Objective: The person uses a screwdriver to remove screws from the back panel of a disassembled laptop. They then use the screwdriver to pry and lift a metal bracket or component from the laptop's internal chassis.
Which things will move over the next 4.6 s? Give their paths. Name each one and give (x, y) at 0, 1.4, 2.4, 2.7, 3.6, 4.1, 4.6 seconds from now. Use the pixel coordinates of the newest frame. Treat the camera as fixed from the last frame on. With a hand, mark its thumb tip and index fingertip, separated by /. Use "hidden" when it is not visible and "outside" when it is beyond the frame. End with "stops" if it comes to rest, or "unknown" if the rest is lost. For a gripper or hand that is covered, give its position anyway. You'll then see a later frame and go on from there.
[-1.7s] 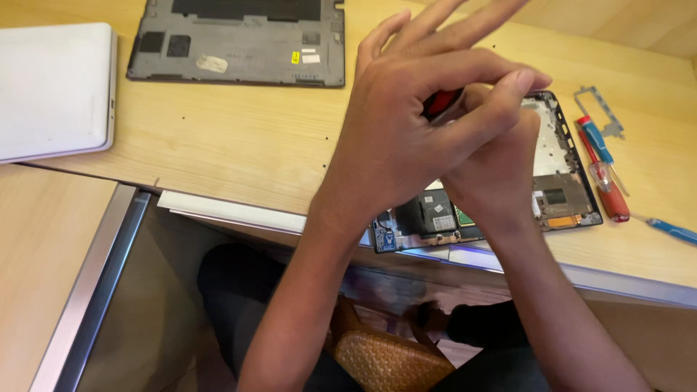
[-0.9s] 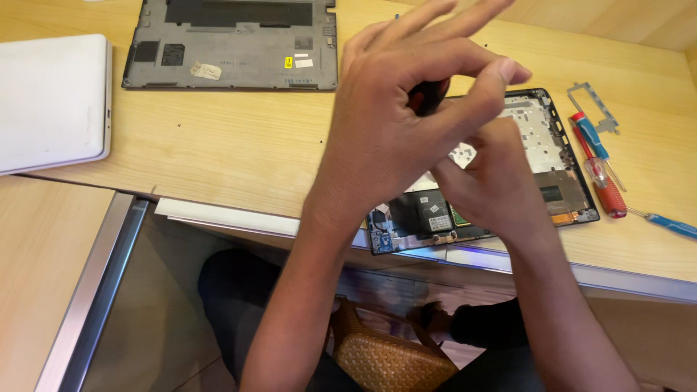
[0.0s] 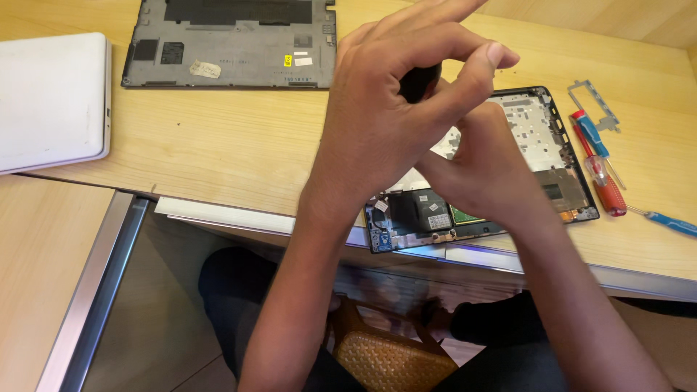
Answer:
large red and black screwdriver: (420, 85) (620, 188) (599, 193) (594, 195) (603, 200) (654, 254) (664, 334)
tiny black screw: (322, 138) (322, 138) (325, 140) (329, 138) (387, 195) (453, 239) (506, 289)
left hand: (490, 53)/(502, 76) (307, 134)/(315, 112) (319, 138)/(324, 135) (323, 138)/(324, 141) (367, 186)/(366, 184) (431, 238)/(414, 214) (480, 284)/(448, 244)
right hand: (415, 131)/(413, 125) (620, 172)/(608, 175) (600, 179)/(616, 185) (591, 183)/(615, 179) (606, 193)/(619, 190) (673, 252)/(684, 240) outside

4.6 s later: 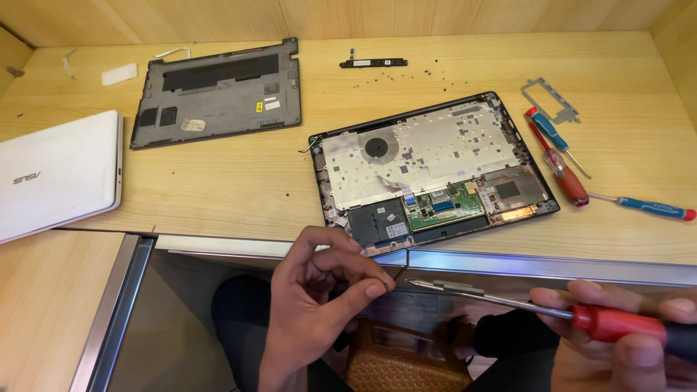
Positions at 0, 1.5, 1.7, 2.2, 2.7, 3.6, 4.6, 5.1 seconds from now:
large red and black screwdriver: (594, 321) (567, 339) (582, 346) (584, 346) (579, 344) (569, 348) (567, 347) (570, 355)
left hand: (382, 285)/(355, 254) (394, 289)/(366, 249) (393, 290)/(364, 249) (394, 291)/(366, 236) (395, 291)/(364, 243) (388, 286)/(355, 248) (391, 287)/(362, 240) (396, 287)/(365, 246)
right hand: (644, 343)/(658, 318) (620, 326)/(524, 302) (650, 333)/(559, 306) (662, 337)/(570, 308) (653, 333)/(546, 313) (633, 349)/(517, 316) (642, 345)/(513, 317) (646, 364)/(573, 332)

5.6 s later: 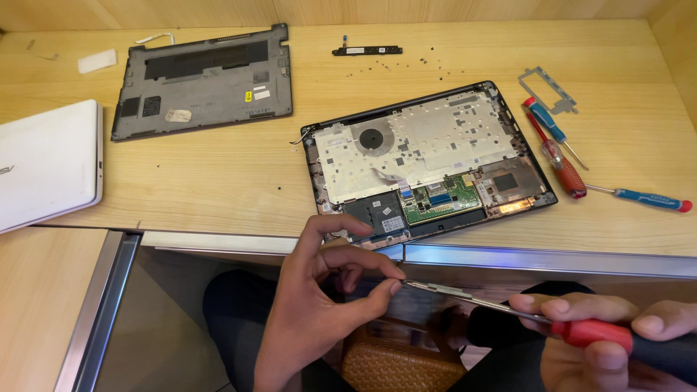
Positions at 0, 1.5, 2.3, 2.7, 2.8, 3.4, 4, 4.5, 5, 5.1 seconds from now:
large red and black screwdriver: (572, 331) (593, 304) (496, 183) (488, 182) (488, 181) (493, 184) (492, 187) (489, 193) (536, 272) (539, 272)
tiny black screw: (402, 281) (424, 253) hidden hidden hidden hidden hidden hidden (374, 235) (375, 234)
left hand: (398, 282)/(367, 238) (366, 236)/(359, 214) (335, 213)/(345, 195) (332, 213)/(342, 195) (333, 213)/(342, 195) (331, 211)/(342, 195) (330, 211)/(342, 194) (332, 211)/(340, 193) (370, 240)/(373, 230) (373, 242)/(374, 228)
right hand: (618, 344)/(640, 329) (612, 304)/(662, 298) (475, 176)/(506, 166) (467, 174)/(497, 166) (467, 175)/(497, 165) (482, 176)/(507, 168) (477, 180)/(504, 171) (474, 186)/(506, 180) (540, 261)/(578, 263) (542, 260)/(581, 261)

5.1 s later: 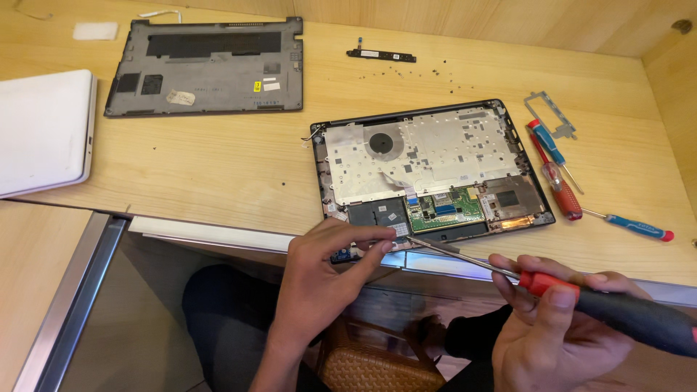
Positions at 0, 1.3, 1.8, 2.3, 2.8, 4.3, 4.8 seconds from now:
large red and black screwdriver: (555, 289) (562, 335) (557, 337) (575, 350) (564, 354) (568, 366) (571, 360)
tiny black screw: (394, 238) (406, 279) (406, 277) (404, 287) (409, 294) (410, 309) (409, 316)
left hand: (392, 246)/(395, 233) (404, 276)/(401, 276) (404, 274)/(400, 279) (402, 282)/(399, 285) (407, 290)/(400, 292) (412, 306)/(404, 309) (411, 315)/(403, 317)
right hand: (561, 277)/(595, 282) (584, 328)/(617, 331) (575, 329)/(609, 332) (597, 360)/(634, 350) (585, 371)/(625, 356) (592, 364)/(619, 357) (612, 362)/(624, 350)

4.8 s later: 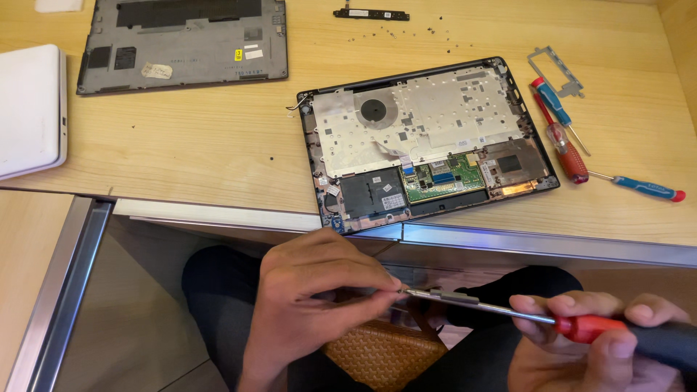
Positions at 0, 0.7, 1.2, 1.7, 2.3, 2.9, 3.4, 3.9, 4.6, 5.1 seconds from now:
large red and black screwdriver: (575, 328) (563, 320) (562, 346) (563, 333) (559, 330) (554, 329) (550, 328) (569, 209) (507, 129) (499, 132)
tiny black screw: (403, 290) (394, 284) (394, 281) (400, 282) (395, 279) (394, 277) (396, 275) (434, 197) (391, 167) (386, 167)
white ribbon cable with blue tab: (392, 152) (392, 152) (392, 152) (392, 152) (392, 152) (392, 152) (392, 152) (392, 152) (375, 146) (375, 145)
left hand: (405, 288)/(396, 291) (398, 285)/(388, 285) (395, 278)/(391, 281) (401, 280)/(396, 281) (395, 277)/(387, 279) (393, 272)/(386, 277) (396, 273)/(388, 273) (381, 189)/(385, 180) (375, 166)/(382, 165) (375, 166)/(382, 164)
right hand: (619, 329)/(632, 316) (598, 320)/(622, 310) (624, 352)/(557, 331) (627, 326)/(545, 303) (596, 344)/(552, 306) (591, 342)/(540, 305) (565, 352)/(538, 309) (588, 200)/(634, 198) (476, 121)/(518, 110) (470, 126)/(505, 115)

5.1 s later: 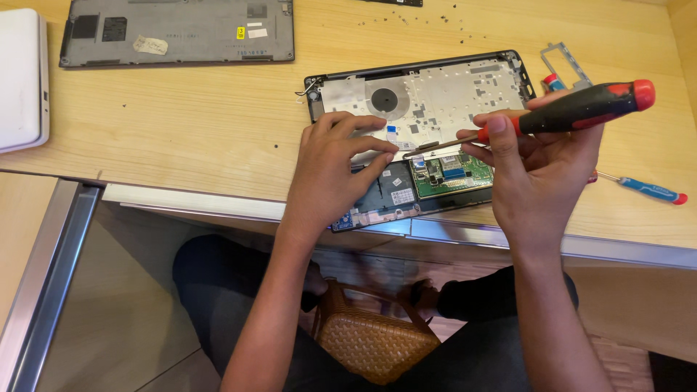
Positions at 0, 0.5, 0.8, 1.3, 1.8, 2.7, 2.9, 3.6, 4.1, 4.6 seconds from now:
large red and black screwdriver: (527, 124) (526, 127) (526, 128) (518, 128) (518, 135) (517, 137) (516, 136) (523, 144) stops
white ribbon cable with blue tab: (391, 133) (391, 133) (391, 134) (390, 133) (394, 140) (408, 140) stops
left hand: (388, 155)/(395, 153) (389, 155)/(396, 153) (388, 155)/(395, 154) (387, 158)/(397, 154) (401, 169)/(409, 156) (409, 165)/(403, 160) (406, 162)/(400, 161) (396, 157)/(394, 155) stops
right hand: (497, 116)/(535, 107) (497, 119)/(535, 110) (503, 119)/(538, 110) (516, 113)/(541, 116) (530, 116)/(534, 120) (527, 120)/(531, 123) (528, 121)/(534, 122) (533, 131)/(548, 130) (523, 133)/(541, 135) (521, 135)/(541, 137)

